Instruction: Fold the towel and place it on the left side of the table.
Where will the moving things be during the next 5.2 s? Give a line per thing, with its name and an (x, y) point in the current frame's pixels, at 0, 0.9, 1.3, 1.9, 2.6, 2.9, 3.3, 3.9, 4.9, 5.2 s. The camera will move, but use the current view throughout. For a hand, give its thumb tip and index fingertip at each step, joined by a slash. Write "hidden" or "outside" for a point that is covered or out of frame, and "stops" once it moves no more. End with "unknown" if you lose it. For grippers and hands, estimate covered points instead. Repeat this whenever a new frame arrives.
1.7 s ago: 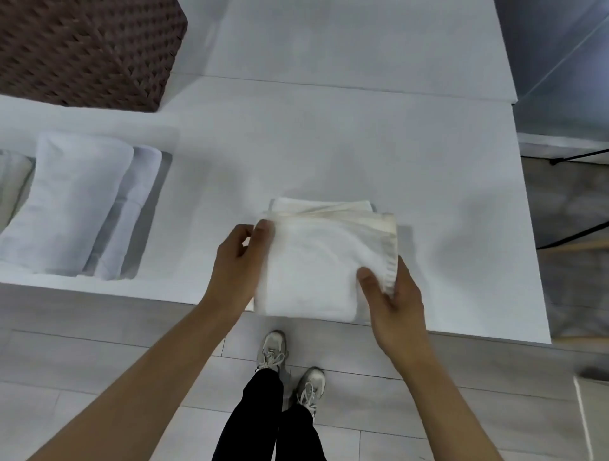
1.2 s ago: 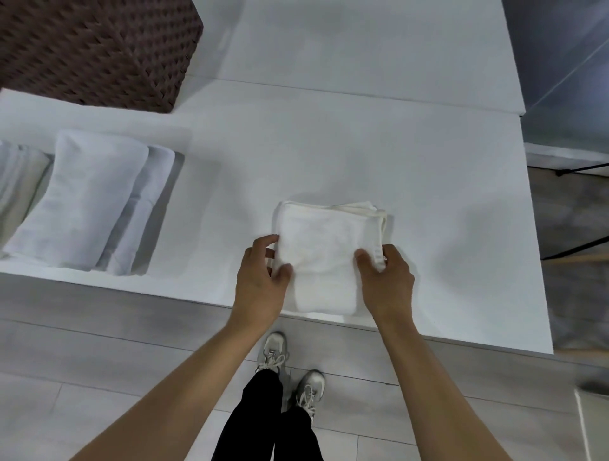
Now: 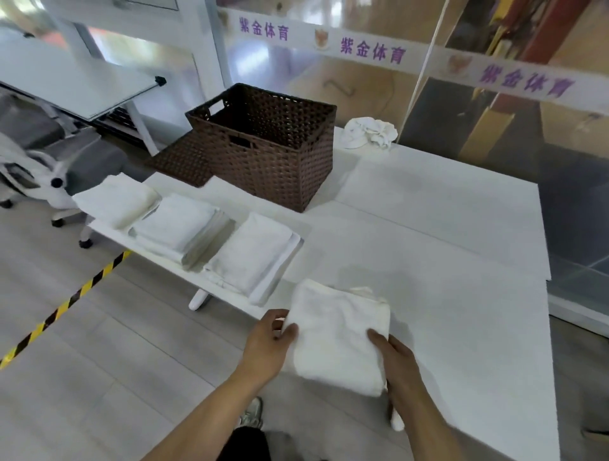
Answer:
cream towel: (338, 336) (260, 256) (260, 261) (260, 254) (230, 250) stops
white towel: (369, 133) (369, 133) (369, 133) (369, 133) (369, 133) (369, 133) (369, 133) (369, 133) (383, 161) (389, 201)
left hand: (293, 324)/(292, 316) (210, 228)/(213, 220) (216, 240)/(224, 220) (235, 264)/(246, 253) (306, 236)/(314, 222) (335, 220)/(342, 207) (355, 186)/(359, 176) (355, 193)/(359, 180) (363, 200)/(367, 190) (373, 211)/(379, 195)
right hand: (367, 334)/(366, 335) (263, 241)/(266, 239) (262, 245)/(286, 235) (253, 257)/(265, 243) (339, 244)/(346, 225) (377, 230)/(381, 213) (392, 188)/(394, 176) (384, 156)/(385, 147) (380, 203)/(381, 201) (375, 251)/(377, 247)

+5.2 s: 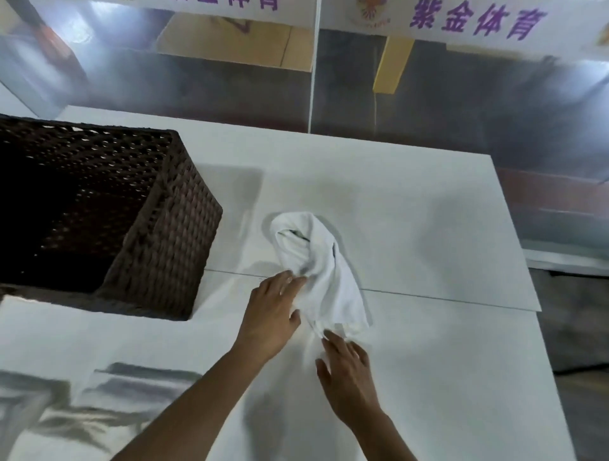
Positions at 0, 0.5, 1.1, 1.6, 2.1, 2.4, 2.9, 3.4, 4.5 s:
white towel: (322, 274) (339, 369) outside outside outside outside hidden outside outside
left hand: (300, 308)/(304, 275) (320, 385)/(327, 378) outside outside (183, 431)/(197, 446) (196, 223)/(209, 229) unknown
right hand: (320, 365)/(321, 347) outside/(339, 448) outside outside outside outside unknown

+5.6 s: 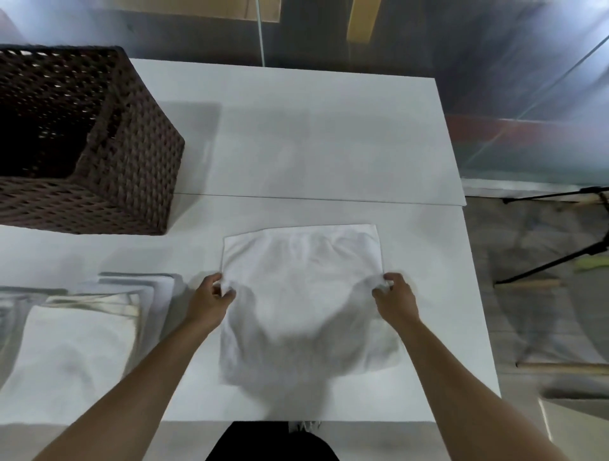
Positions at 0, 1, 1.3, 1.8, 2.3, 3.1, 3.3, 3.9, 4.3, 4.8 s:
white towel: (304, 302) (317, 352) (323, 365) (326, 350) (317, 316) (312, 316) (316, 316) (312, 339) (306, 359) (305, 333)
left hand: (233, 294)/(223, 281) (223, 417)/(221, 429) (223, 425)/(218, 423) (226, 345)/(226, 339) (258, 309)/(237, 284) (307, 340)/(304, 313) (302, 339)/(303, 313) (301, 439)/(308, 403) (284, 359)/(290, 361) (278, 334)/(264, 304)
right hand: (375, 291)/(384, 281) (416, 405)/(414, 415) (426, 423)/(429, 416) (444, 339)/(438, 340) (391, 296)/(401, 281) (343, 357)/(344, 363) (333, 365)/(334, 367) (336, 364)/(331, 362) (365, 368)/(341, 376) (333, 318)/(335, 333)

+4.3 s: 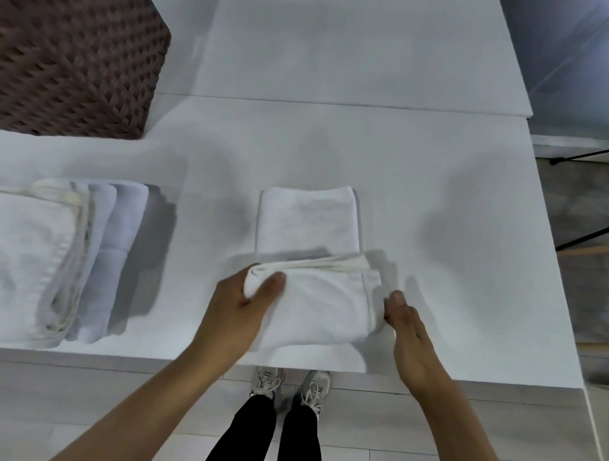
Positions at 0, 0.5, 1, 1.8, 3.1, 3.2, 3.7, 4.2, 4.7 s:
white towel: (310, 276) (311, 249) (315, 264) (254, 354) outside outside outside outside outside
left hand: (279, 274)/(287, 277) (275, 250)/(257, 211) (270, 279)/(258, 267) (154, 420)/(154, 393) outside outside outside outside outside
right hand: (397, 286)/(359, 306) (350, 232)/(352, 249) (353, 265)/(370, 264) (279, 369)/(277, 357) outside outside outside outside outside

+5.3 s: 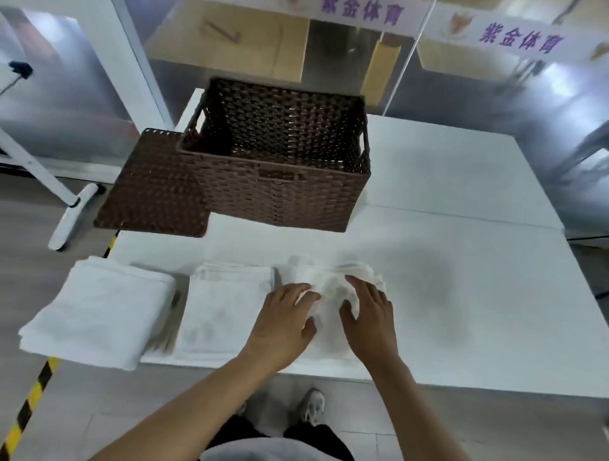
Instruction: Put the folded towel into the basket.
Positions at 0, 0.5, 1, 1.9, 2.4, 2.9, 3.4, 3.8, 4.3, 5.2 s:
cream towel: (333, 309) (344, 309) (345, 305) (345, 318) (348, 318) (362, 313) (408, 231) (367, 75) (267, 55) (255, 158)
stack of white and cream towels: (333, 314) (345, 313) (345, 310) (346, 320) (349, 321) (363, 318) (411, 238) (368, 79) (266, 58) (255, 160)
left hand: (313, 318)/(320, 293) (328, 319)/(322, 291) (332, 317)/(325, 287) (332, 331)/(329, 303) (338, 324)/(331, 299) (353, 324)/(346, 294) (390, 252)/(381, 210) (338, 100)/(343, 47) (255, 64)/(255, 28) (240, 165)/(241, 153)
right hand: (345, 307)/(347, 280) (359, 317)/(358, 298) (351, 315)/(358, 287) (351, 330)/(362, 299) (355, 321)/(362, 290) (370, 320)/(380, 285) (419, 247)/(443, 197) (386, 93)/(414, 29) (284, 65)/(300, 28) (256, 174)/(266, 152)

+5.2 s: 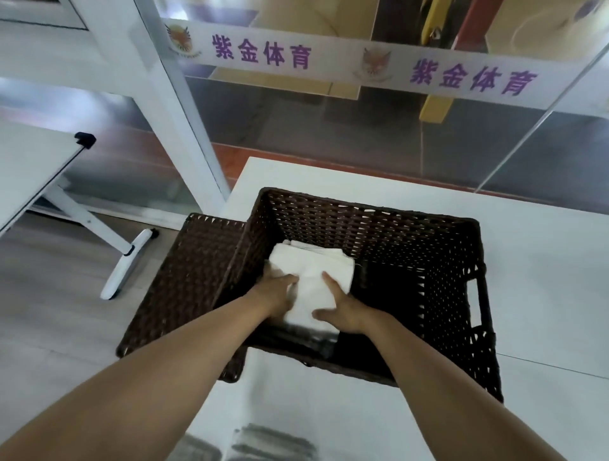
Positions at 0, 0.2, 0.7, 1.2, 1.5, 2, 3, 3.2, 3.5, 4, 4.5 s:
stack of white towels: (271, 447) (271, 447) (271, 447) (271, 447) (271, 447) (271, 447) outside outside outside outside (298, 434)
left hand: (291, 296)/(293, 271) (291, 300)/(297, 273) (300, 301)/(310, 275) (274, 395)/(286, 365) outside outside outside outside outside outside outside
right hand: (310, 315)/(325, 272) (316, 313)/(326, 272) (337, 293)/(337, 260) (338, 381)/(341, 339) outside outside outside outside outside outside outside

